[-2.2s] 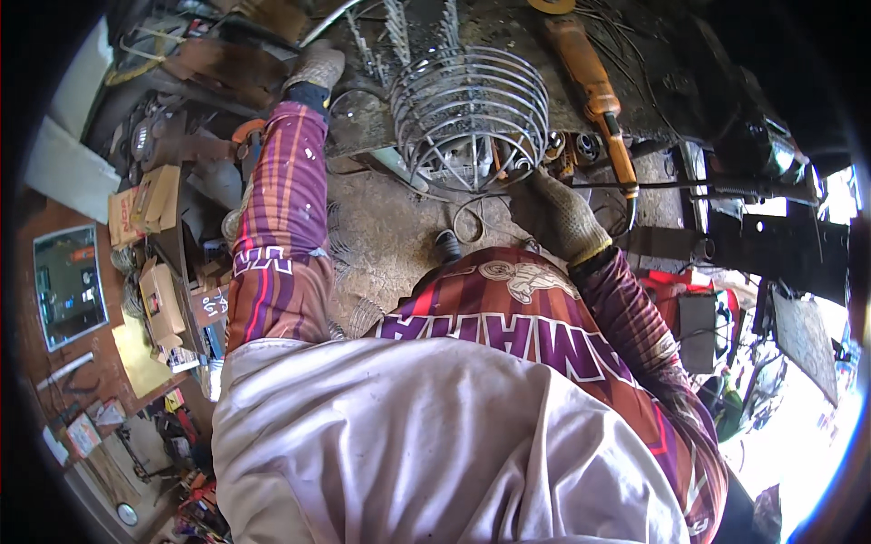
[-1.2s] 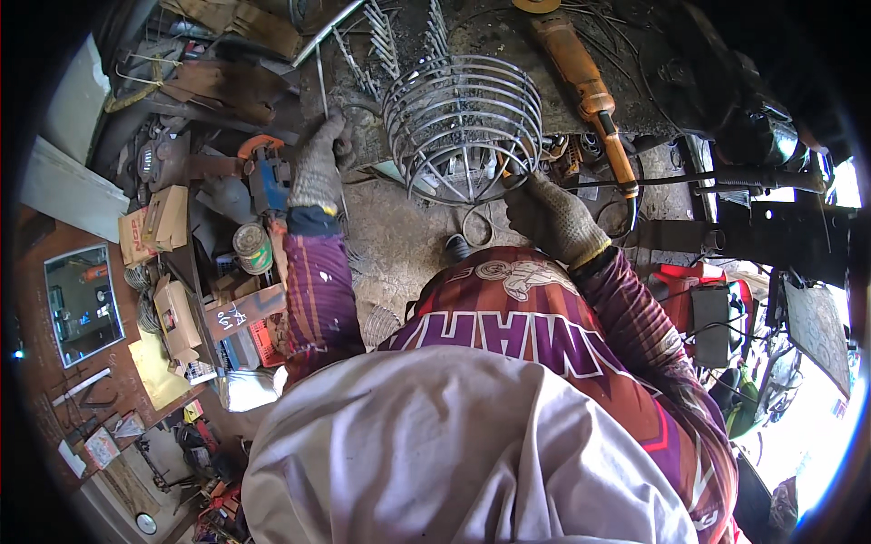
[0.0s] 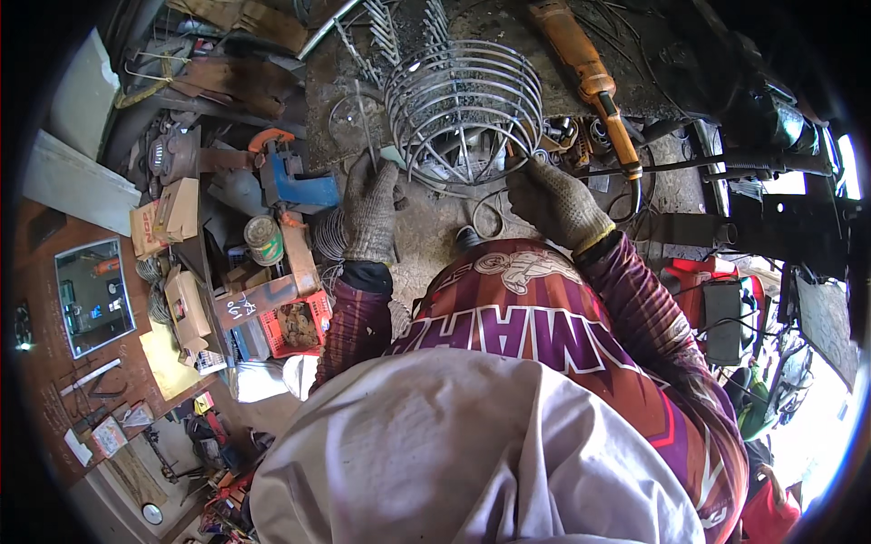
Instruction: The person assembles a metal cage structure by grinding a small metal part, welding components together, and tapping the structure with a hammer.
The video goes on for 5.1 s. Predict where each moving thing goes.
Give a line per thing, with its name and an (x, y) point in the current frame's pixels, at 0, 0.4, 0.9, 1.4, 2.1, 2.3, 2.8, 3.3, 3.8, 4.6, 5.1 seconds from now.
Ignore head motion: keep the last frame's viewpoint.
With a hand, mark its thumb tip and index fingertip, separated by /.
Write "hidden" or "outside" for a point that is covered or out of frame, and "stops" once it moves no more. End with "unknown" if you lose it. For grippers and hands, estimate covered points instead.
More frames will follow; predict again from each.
thin metal rod: (370, 143) (388, 140) (393, 143) (391, 142) (390, 134) (383, 135) (386, 133) (387, 132) (383, 133) stops
orange angle grinder: (589, 71) (589, 71) (589, 71) (589, 71) (589, 71) (589, 71) (585, 69) (633, 67) (644, 60) (656, 71) (656, 71)
left hand: (394, 164)/(393, 153) (400, 164)/(400, 159) (413, 170)/(407, 158) (412, 167)/(408, 161) (414, 163)/(410, 160) (413, 164)/(406, 157) (413, 164)/(408, 161) (414, 162)/(408, 161) (409, 163)/(404, 158) (407, 161)/(397, 148) (402, 160)/(396, 153)
right hand: (535, 161)/(512, 162) (536, 161)/(512, 162) (535, 163)/(511, 162) (535, 165)/(511, 164) (558, 165)/(553, 178) (618, 134)/(642, 118) (593, 132)/(596, 137) (631, 137)/(631, 138) (653, 124)/(649, 127) (751, 160)/(763, 181) (750, 143)/(769, 166)

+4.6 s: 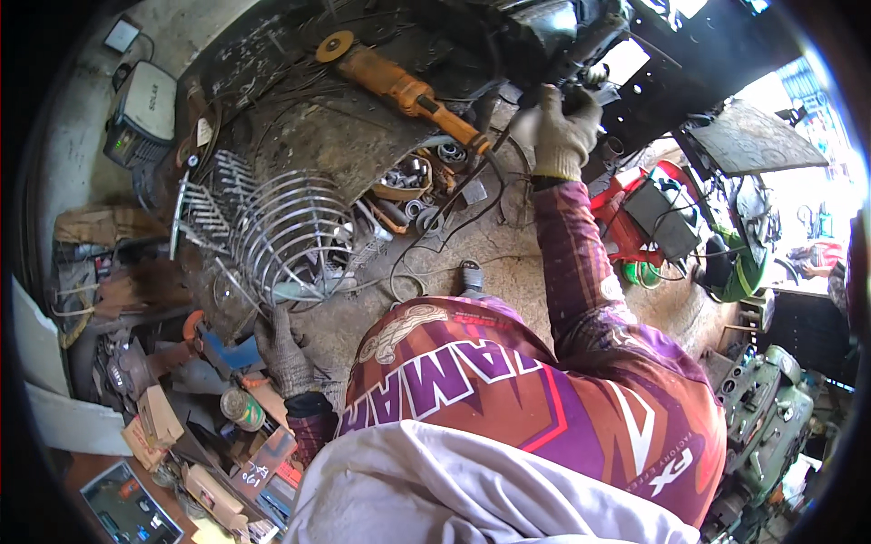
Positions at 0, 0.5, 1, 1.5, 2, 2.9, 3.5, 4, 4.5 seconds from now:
welding electrode holder: (574, 75) (574, 60) (575, 54) (659, 134) (466, 187) (426, 207) (417, 209) stops
right hand: (547, 86)/(576, 90) (539, 70)/(573, 71) (549, 55)/(566, 62) (652, 146)/(647, 118) (490, 241)/(490, 188) (441, 205)/(429, 200) (432, 207)/(420, 205) stops

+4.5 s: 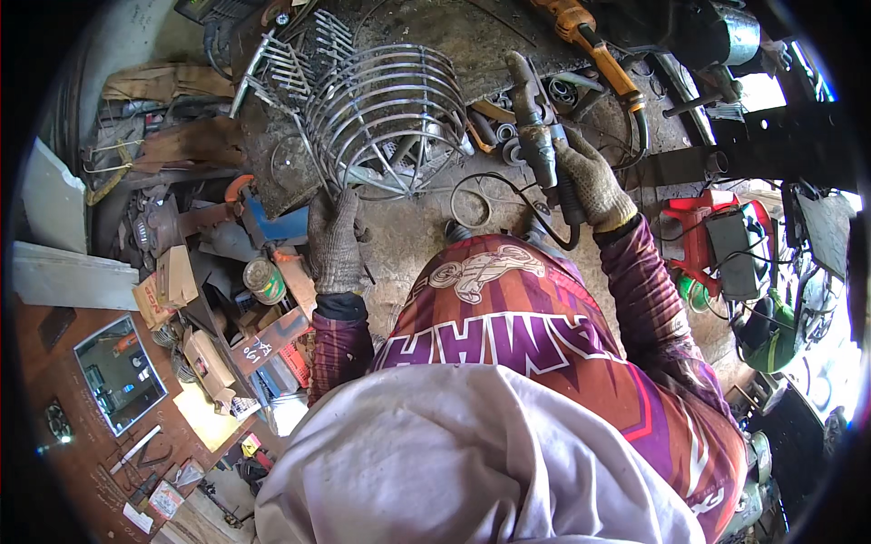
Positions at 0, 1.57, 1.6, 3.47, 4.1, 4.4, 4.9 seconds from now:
thin metal rod: (321, 171) (319, 172) (320, 172) (319, 174) (320, 172) (321, 171) (300, 166)
welding electrode holder: (538, 132) (553, 129) (550, 129) (556, 133) (532, 143) (535, 141) (547, 139)
right hand: (554, 141)/(541, 132) (569, 137)/(549, 130) (567, 136)/(548, 130) (570, 143)/(548, 132) (551, 154)/(532, 142) (553, 152)/(534, 141) (557, 159)/(541, 139)

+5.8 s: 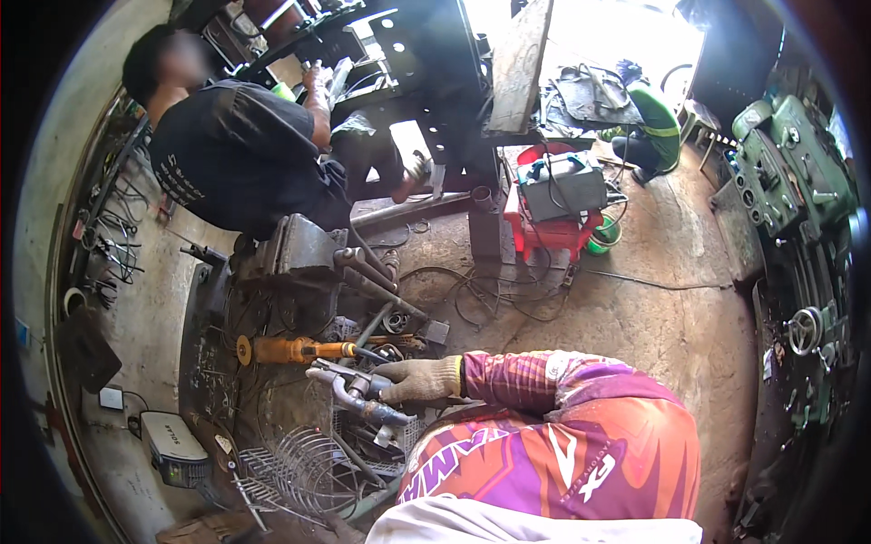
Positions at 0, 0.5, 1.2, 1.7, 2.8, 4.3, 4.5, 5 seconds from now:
thin metal rod: hidden hidden (315, 507) (352, 516) (336, 508) (331, 524) (336, 526) (362, 514)
welding electrode holder: (358, 392) (372, 414) (389, 421) (396, 416) (397, 446) (380, 413) (383, 407) (381, 397)
left hand: (327, 474)/(320, 477) (335, 504)/(331, 502) (339, 508)/(339, 508) (378, 533)/(371, 522) (352, 514)/(355, 506) (353, 524)/(347, 518) (364, 529)/(351, 524) (391, 526)/(378, 523)
right hand: (378, 398)/(369, 389) (395, 434)/(382, 415) (404, 430)/(394, 418) (412, 428)/(401, 415) (406, 469)/(403, 443) (395, 436)/(384, 418) (404, 426)/(385, 411) (404, 407)/(384, 400)

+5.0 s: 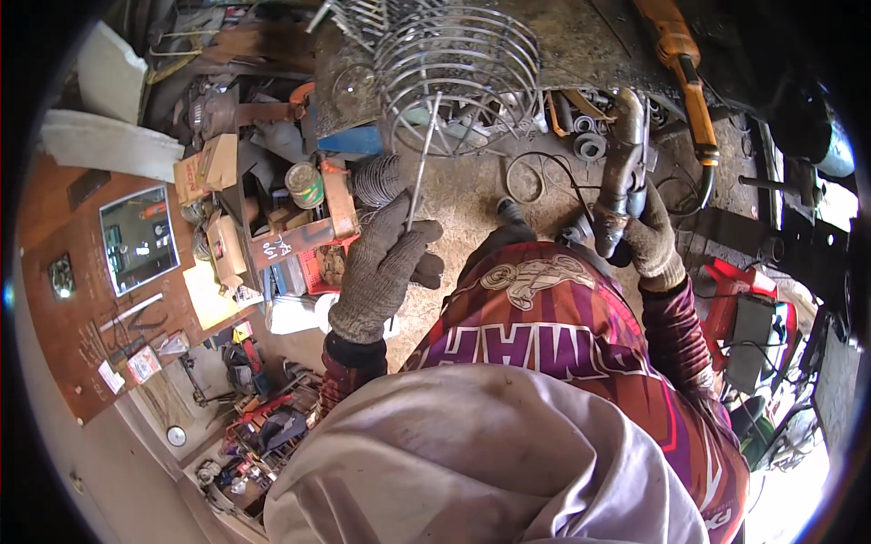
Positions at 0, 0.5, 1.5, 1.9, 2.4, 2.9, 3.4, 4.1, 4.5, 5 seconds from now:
thin metal rod: (421, 174) (424, 163) (446, 165) (444, 163) (443, 162) (446, 143) (456, 138) stops
welding electrode holder: (622, 173) (615, 184) (539, 108) (520, 114) (512, 106) (588, 125) (600, 146) (612, 166) (596, 168) (596, 160)
left hand: (422, 234)/(414, 197) (416, 219)/(414, 171) (453, 219)/(439, 172) (442, 216)/(435, 171) (430, 225)/(429, 177) (431, 233)/(425, 176) (442, 223)/(437, 164) (450, 218)/(446, 160) (449, 216)/(446, 168) (446, 219)/(443, 167)
right hand: (616, 219)/(614, 171) (605, 246)/(616, 182) (515, 137)/(533, 106) (502, 144)/(530, 110) (501, 135)/(528, 100) (556, 148)/(574, 116) (567, 178)/(586, 140) (589, 203)/(598, 156) (583, 210)/(587, 158) (588, 202)/(589, 160)

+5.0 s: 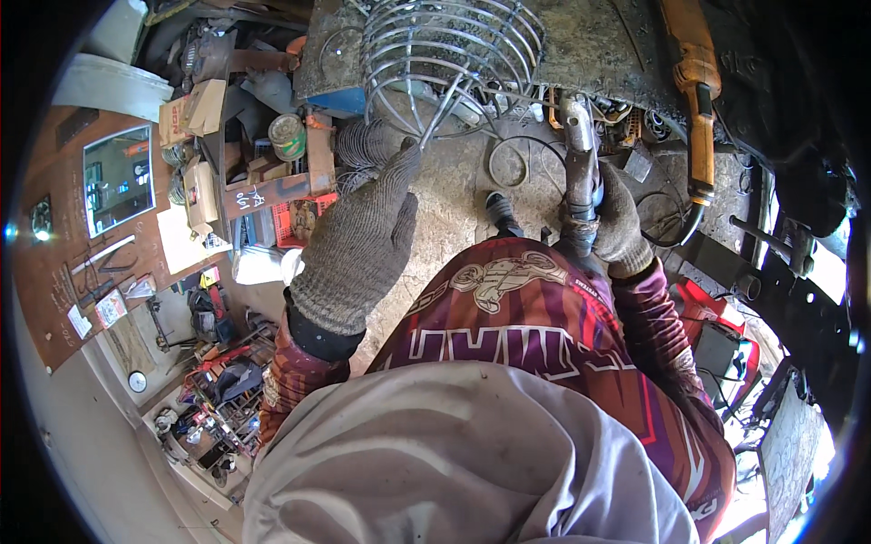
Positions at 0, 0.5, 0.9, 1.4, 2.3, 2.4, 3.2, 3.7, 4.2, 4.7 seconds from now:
welding electrode holder: (581, 167) (579, 164) (572, 160) (569, 158) (567, 160) stops
right hand: (563, 208)/(574, 166) (558, 208)/(571, 162) (570, 178)/(563, 159) (570, 173)/(559, 154) (558, 197)/(558, 166) (558, 191)/(555, 171) (545, 203)/(560, 149) (559, 201)/(570, 163) (557, 198)/(556, 156) (543, 199)/(559, 145)

